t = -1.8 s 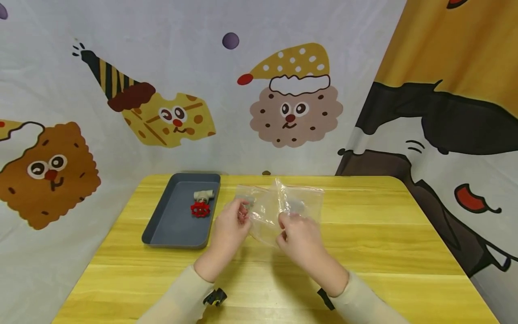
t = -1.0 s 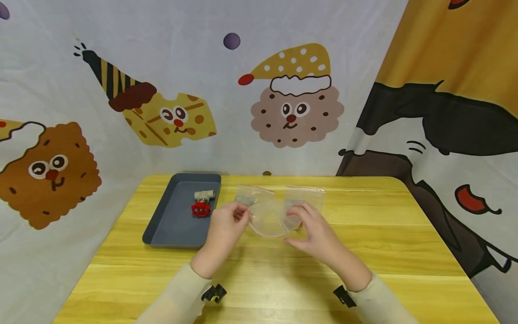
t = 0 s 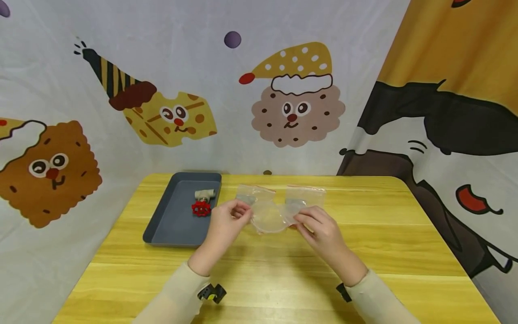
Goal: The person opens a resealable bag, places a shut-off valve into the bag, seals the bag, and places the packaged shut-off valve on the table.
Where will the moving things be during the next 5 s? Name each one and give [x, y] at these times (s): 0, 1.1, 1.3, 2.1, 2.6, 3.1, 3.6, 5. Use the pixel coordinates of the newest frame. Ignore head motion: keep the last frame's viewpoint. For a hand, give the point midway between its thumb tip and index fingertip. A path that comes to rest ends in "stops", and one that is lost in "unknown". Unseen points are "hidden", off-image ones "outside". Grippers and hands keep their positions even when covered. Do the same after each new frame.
clear resealable bag: [271, 217] [287, 216] [288, 216] [287, 217] [286, 217] [287, 217] [287, 217] [300, 213]
left hand: [254, 212] [197, 188] [196, 191] [198, 198] [197, 198] [198, 200] [199, 201] [203, 193]
right hand: [295, 221] [310, 217] [311, 216] [309, 218] [308, 218] [311, 217] [311, 217] [322, 210]

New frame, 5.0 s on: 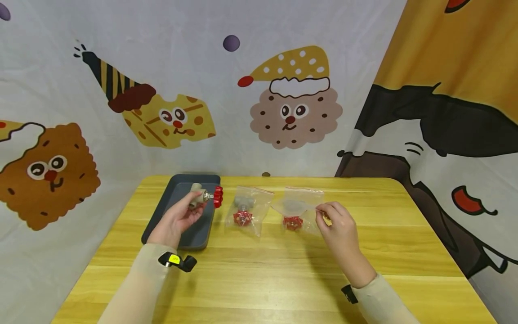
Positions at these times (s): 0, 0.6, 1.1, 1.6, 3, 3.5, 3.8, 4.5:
shut-off valve with red handwheel: [205, 197] [226, 206] [241, 212] [249, 215] [261, 221] [262, 220] [262, 220] [266, 223]
left hand: [202, 194] [224, 206] [234, 208] [244, 209] [256, 214] [257, 213] [258, 213] [262, 218]
right hand: [320, 212] [313, 216] [305, 220] [301, 221] [294, 221] [287, 224] [283, 228] [283, 230]

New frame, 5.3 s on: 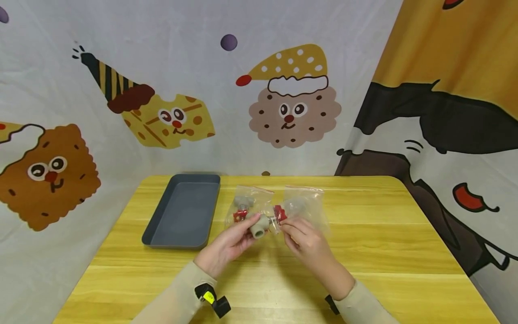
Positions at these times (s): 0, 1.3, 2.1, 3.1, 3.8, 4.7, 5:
clear resealable bag: [300, 212] [304, 206] [304, 212] [283, 219] [283, 221] [289, 220] [289, 223]
shut-off valve with red handwheel: [267, 221] [272, 215] [277, 219] [279, 216] [281, 220] [293, 230] [288, 233]
left hand: [262, 217] [261, 215] [270, 218] [270, 218] [270, 226] [263, 218] [263, 218]
right hand: [283, 230] [282, 226] [281, 226] [291, 210] [297, 205] [307, 197] [306, 200]

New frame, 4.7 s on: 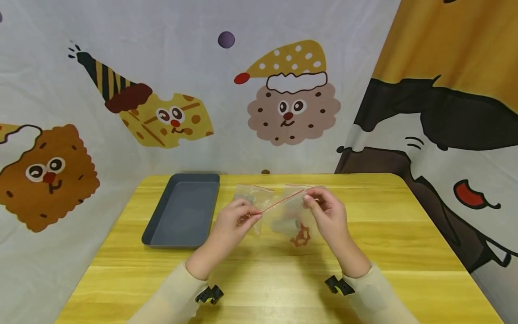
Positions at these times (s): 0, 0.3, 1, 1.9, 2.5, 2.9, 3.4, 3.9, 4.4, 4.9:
clear resealable bag: [288, 219] [288, 222] [293, 221] [290, 226] stops
shut-off valve with red handwheel: [292, 229] [288, 232] [299, 230] [291, 235] [287, 238] stops
left hand: [263, 218] [263, 217] [272, 219] [293, 210] [290, 212] [291, 214] [290, 212] [290, 213] [284, 215] [281, 220]
right hand: [307, 196] [306, 199] [307, 199] [296, 206] [294, 209] [291, 212] [291, 211] [290, 212] [297, 207] [300, 207]

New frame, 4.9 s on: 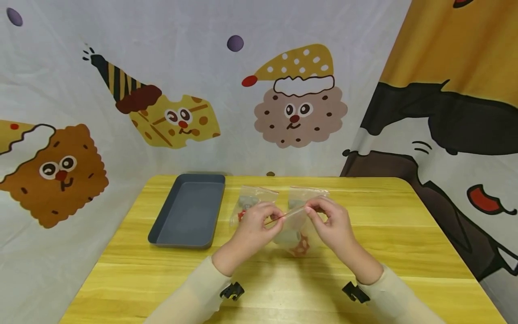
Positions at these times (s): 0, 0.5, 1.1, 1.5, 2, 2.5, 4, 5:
clear resealable bag: [295, 231] [295, 231] [296, 231] [297, 231] [355, 212] [360, 217] [363, 212] [363, 205]
shut-off valve with red handwheel: [292, 240] [294, 241] [295, 239] [298, 240] [354, 221] [360, 227] [361, 222] [360, 211]
left hand: [287, 222] [279, 226] [269, 227] [267, 228] [242, 216] [211, 210] [152, 227] [152, 227]
right hand: [306, 209] [311, 209] [318, 206] [322, 206] [363, 186] [380, 189] [391, 185] [385, 176]

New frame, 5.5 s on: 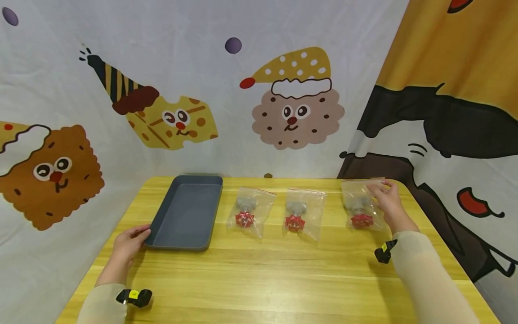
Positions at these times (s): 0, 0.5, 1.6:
right hand: [379, 183] [386, 198] unknown

